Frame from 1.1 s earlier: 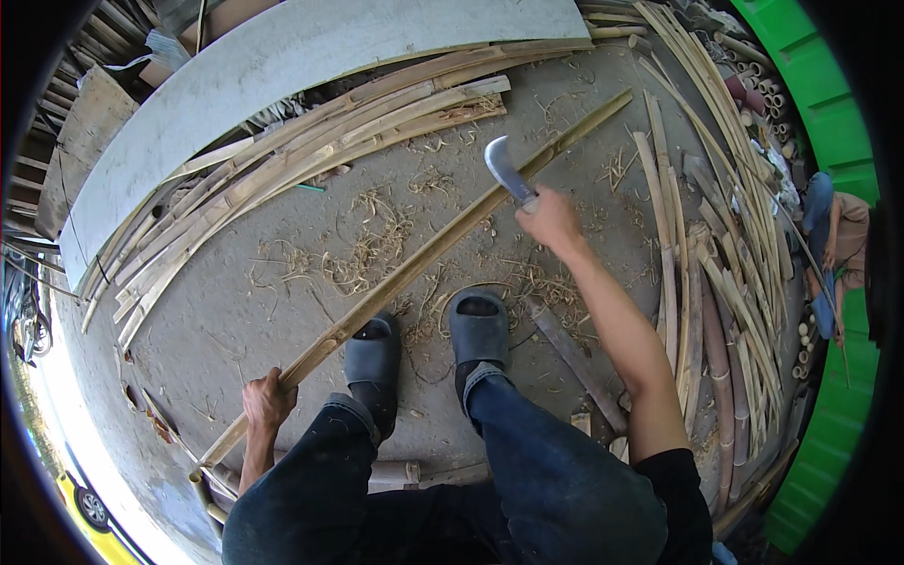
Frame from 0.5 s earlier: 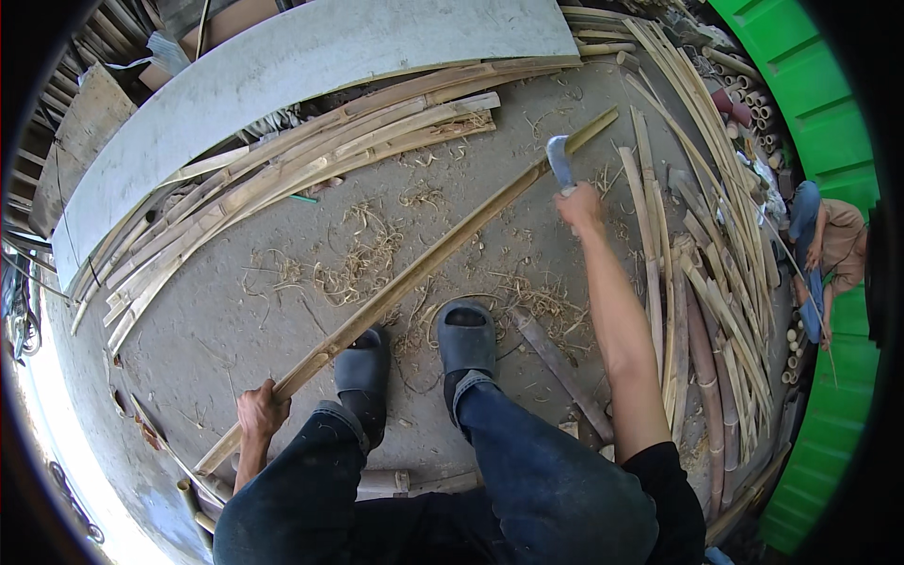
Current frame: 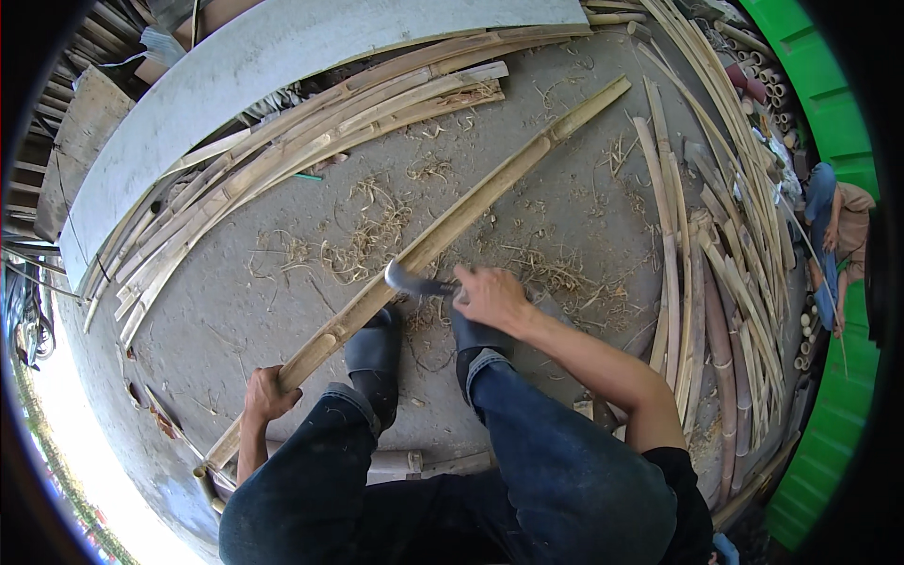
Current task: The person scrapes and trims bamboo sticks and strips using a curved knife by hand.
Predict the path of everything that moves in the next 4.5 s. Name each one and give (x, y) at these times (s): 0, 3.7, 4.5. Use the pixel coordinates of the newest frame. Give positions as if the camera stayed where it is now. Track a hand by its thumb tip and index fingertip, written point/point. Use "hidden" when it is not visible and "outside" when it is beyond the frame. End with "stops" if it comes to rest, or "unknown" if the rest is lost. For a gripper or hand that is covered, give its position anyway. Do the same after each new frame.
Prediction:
curved knife with wooden handle: (435, 288) outside (520, 272)
long split bamboo strip: (400, 275) hidden (401, 230)

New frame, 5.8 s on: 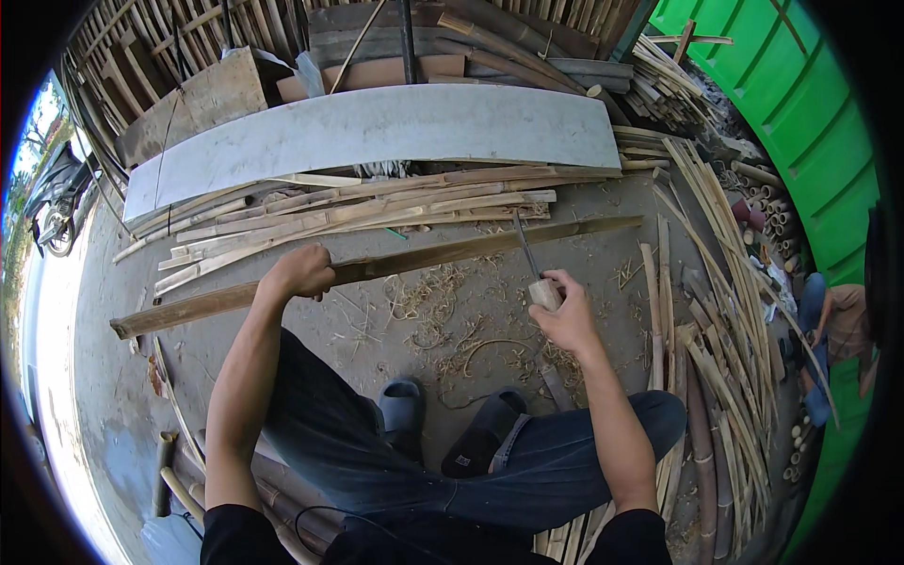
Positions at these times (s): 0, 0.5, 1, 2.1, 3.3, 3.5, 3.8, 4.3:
curved knife with wooden handle: (534, 268) (487, 303) (419, 325) (514, 303) (386, 353) (520, 283) (381, 337) (432, 297)
long split bamboo strip: (367, 268) (396, 278) (398, 314) (364, 374) (408, 321) (405, 323) (405, 313) (397, 309)
left hand: (324, 280)/(320, 279) (396, 301)/(373, 291) (307, 357)/(294, 336) (385, 367)/(372, 348) (337, 379)/(332, 367) (337, 371)/(331, 357) (331, 368)/(332, 353) (327, 359)/(331, 346)
right hand: (531, 304)/(545, 279) (486, 333)/(501, 310) (450, 364)/(465, 333) (496, 339)/(507, 324) (440, 359)/(447, 350) (510, 316)/(518, 314) (442, 354)/(443, 344) (461, 333)/(467, 325)

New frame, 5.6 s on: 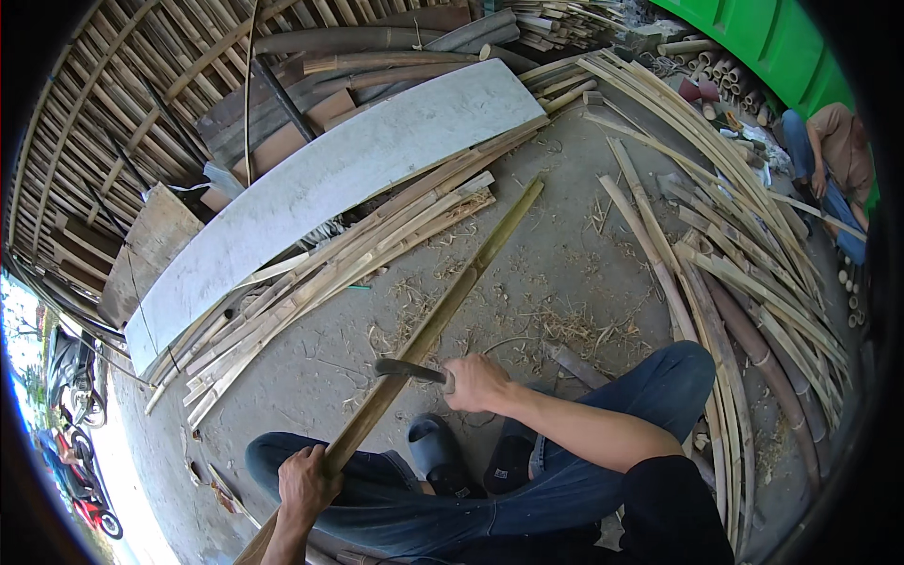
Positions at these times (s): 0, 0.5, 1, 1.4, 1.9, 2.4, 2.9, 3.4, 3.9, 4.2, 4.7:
curved knife with wooden handle: (427, 374) (505, 286) (511, 309) (491, 324) (510, 306) (491, 331) (536, 284) (538, 278) (533, 337) (523, 382) (542, 342)
long split bamboo strip: (381, 395) (361, 423) (404, 439) (402, 447) (409, 446) (402, 444) (408, 443) (408, 450) (408, 457) stops
left hand: (338, 478)/(324, 464) (387, 407)/(339, 358) (447, 410)/(425, 392) (446, 415)/(426, 393) (444, 418)/(425, 397) (437, 416)/(417, 406) (440, 415)/(421, 402) (448, 419)/(431, 409) (463, 423)/(446, 413) stops
right hand: (461, 376)/(465, 367) (509, 311)/(518, 309) (523, 338)/(531, 326) (504, 354)/(511, 347) (522, 335)/(527, 331) (515, 350)/(519, 343) (537, 313)/(542, 308) (546, 305)/(561, 283) (540, 349)/(550, 335) (529, 386)/(542, 384) (536, 361)/(548, 353)

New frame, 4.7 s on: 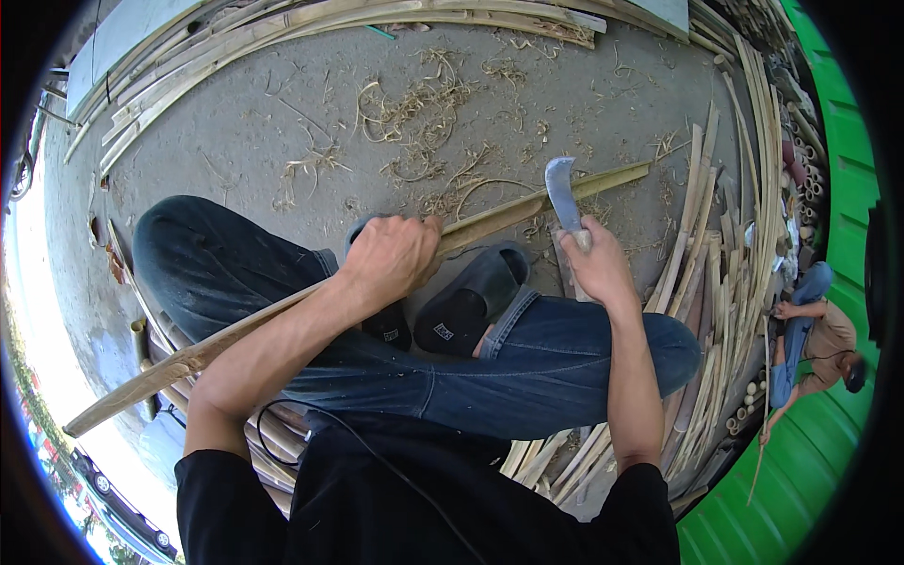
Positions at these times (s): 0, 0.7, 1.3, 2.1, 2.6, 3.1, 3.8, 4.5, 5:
curved knife with wooden handle: (569, 218) (544, 208) (596, 175) (631, 169) (584, 197) (578, 202) (574, 168) (517, 197) (519, 194)
long split bamboo strip: (346, 275) (357, 255) (344, 248) (372, 260) (366, 277) (349, 273) (343, 256) (338, 251) (334, 253)
left hand: (432, 258)/(417, 230) (386, 267)/(376, 232) (428, 230)/(401, 200) (427, 255)/(402, 234) (419, 266)/(408, 248) (420, 255)/(399, 233) (419, 243)/(388, 220) (418, 236)/(387, 209) (416, 240)/(385, 211)
right hand: (552, 234)/(564, 232) (537, 242)/(548, 240) (577, 212)/(596, 194) (627, 183)/(636, 174) (593, 219)/(598, 205) (583, 223)/(593, 206) (556, 203)/(571, 183) (526, 226)/(542, 198) (520, 230)/(535, 200)

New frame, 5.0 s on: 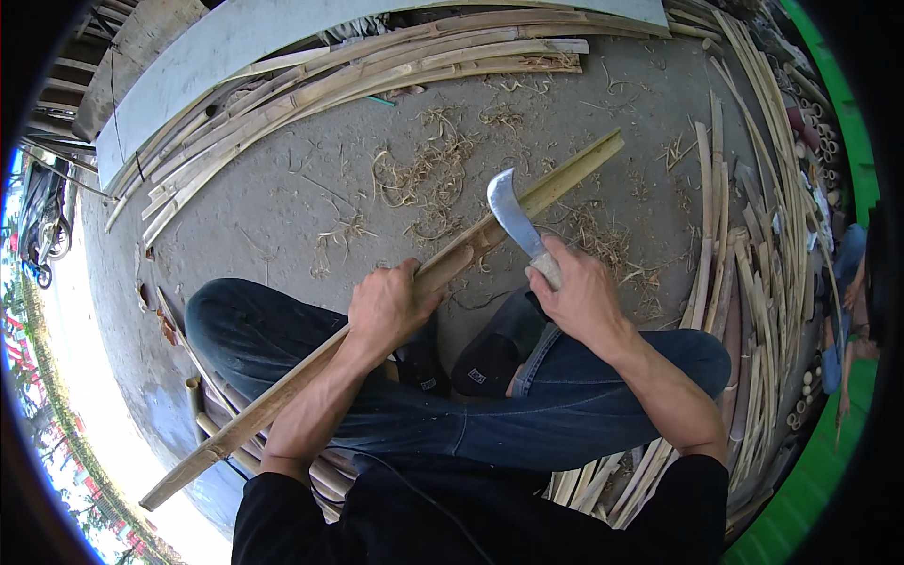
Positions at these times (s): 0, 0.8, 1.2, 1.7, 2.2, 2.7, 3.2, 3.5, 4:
curved knife with wooden handle: (527, 239) (639, 172) (653, 143) (638, 159) (587, 199) (628, 215) (595, 208) (553, 223) (525, 235)
long split bamboo strip: (367, 314) (382, 307) (281, 304) (320, 276) (318, 282) (350, 285) (344, 296) stops
left hand: (440, 294)/(409, 271) (439, 296)/(410, 273) (305, 305)/(280, 280) (389, 278)/(363, 256) (453, 249)/(429, 218) (451, 258)/(431, 238) (442, 268)/(424, 252) (443, 274)/(422, 257) (448, 274)/(423, 258)
right hand: (531, 274)/(544, 242) (635, 196)/(650, 180) (645, 179)/(662, 157) (633, 190)/(646, 170) (586, 218)/(599, 199) (622, 218)/(631, 219) (602, 218)/(609, 214) (558, 237)/(566, 227) (541, 250)/(549, 236)

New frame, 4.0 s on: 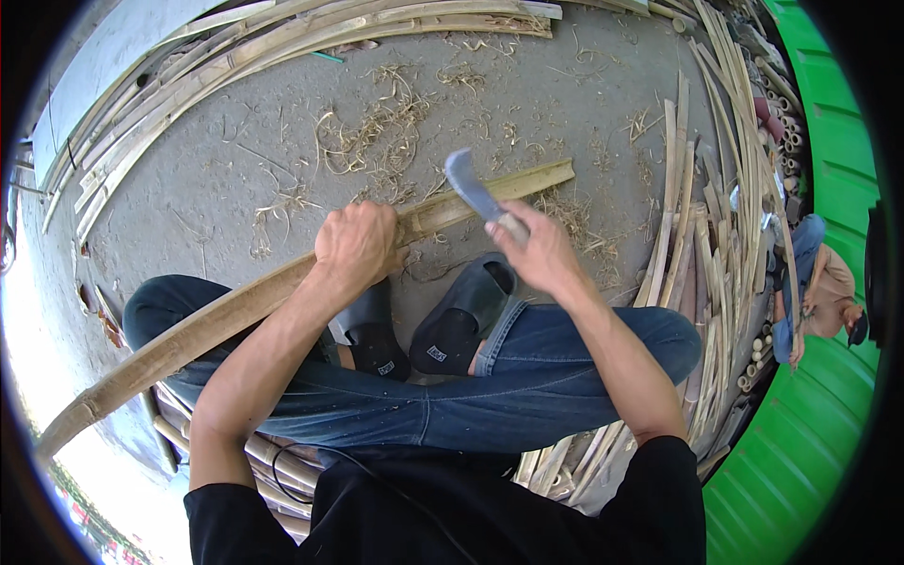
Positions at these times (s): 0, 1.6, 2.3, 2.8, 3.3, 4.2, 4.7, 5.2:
curved knife with wooden handle: (487, 206) (551, 152) (591, 185) (596, 188) (581, 182) (569, 181) (589, 189) (605, 181)
long split bamboo strip: (287, 281) (273, 262) (304, 256) (304, 258) (287, 261) (276, 262) (293, 262) (294, 260)
left hand: (405, 250)/(376, 233) (401, 210)/(390, 190) (405, 227)/(393, 211) (414, 229)/(399, 212) (418, 225)/(401, 213) (410, 210)/(385, 203) (408, 224)/(386, 210) (406, 227)/(388, 204)
right hand: (506, 223)/(512, 208) (556, 175)/(575, 169) (576, 199)/(587, 200) (579, 208)/(588, 206) (562, 200)/(572, 200) (549, 200)/(561, 198) (577, 207)/(590, 203) (595, 203)/(606, 201)

